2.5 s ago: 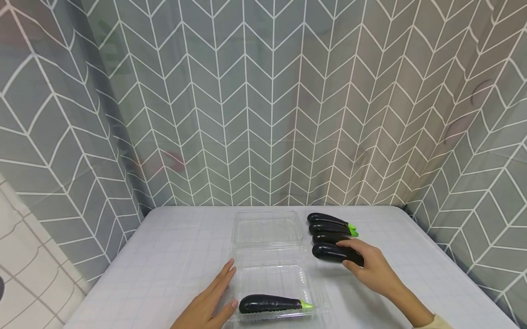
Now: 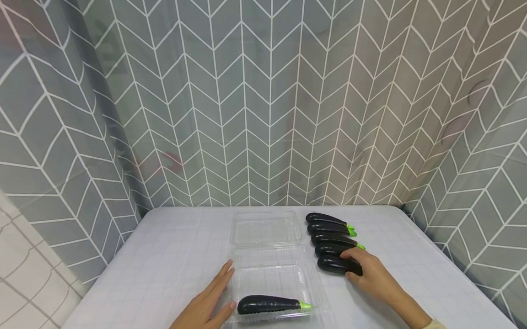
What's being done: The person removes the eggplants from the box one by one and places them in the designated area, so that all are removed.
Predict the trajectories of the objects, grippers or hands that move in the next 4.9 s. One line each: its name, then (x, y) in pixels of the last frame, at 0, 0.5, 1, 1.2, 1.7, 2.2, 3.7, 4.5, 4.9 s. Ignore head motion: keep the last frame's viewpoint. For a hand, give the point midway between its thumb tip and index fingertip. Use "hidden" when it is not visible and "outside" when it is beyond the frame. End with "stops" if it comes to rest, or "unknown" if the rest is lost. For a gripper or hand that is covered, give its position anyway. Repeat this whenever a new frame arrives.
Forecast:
dark purple eggplant with green stem: (271, 304) (271, 304) (271, 304) (271, 304) (271, 304) (271, 304) (272, 295) (273, 277) (274, 275)
right hand: (344, 269) (345, 268) (345, 268) (341, 265) (310, 259) (277, 284) (263, 300) (264, 277) (266, 279)

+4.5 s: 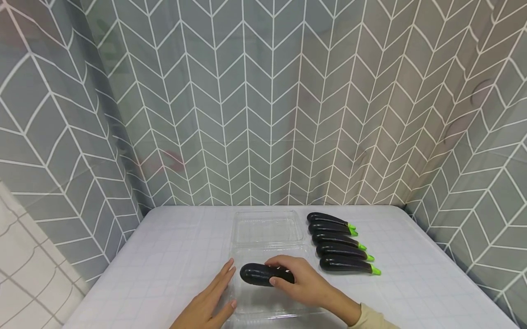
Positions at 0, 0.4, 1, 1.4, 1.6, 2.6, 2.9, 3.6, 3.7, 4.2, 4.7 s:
dark purple eggplant with green stem: (274, 276) (275, 274) (286, 265) (294, 260) (297, 258) (319, 255) (324, 256) (335, 257) (336, 257) (344, 264) (348, 267)
right hand: (265, 276) (267, 278) (279, 271) (284, 263) (289, 262) (312, 259) (317, 259) (328, 261) (330, 262) (338, 268) (343, 271)

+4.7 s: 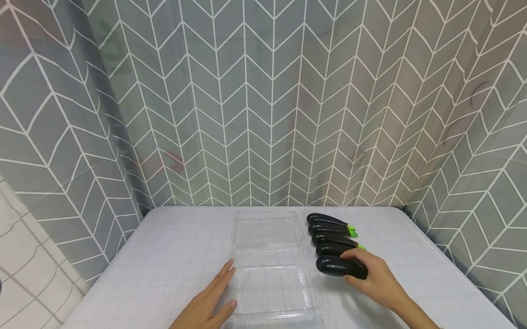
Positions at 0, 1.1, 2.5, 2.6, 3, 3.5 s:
dark purple eggplant with green stem: (348, 268) (352, 275) stops
right hand: (343, 272) (349, 279) stops

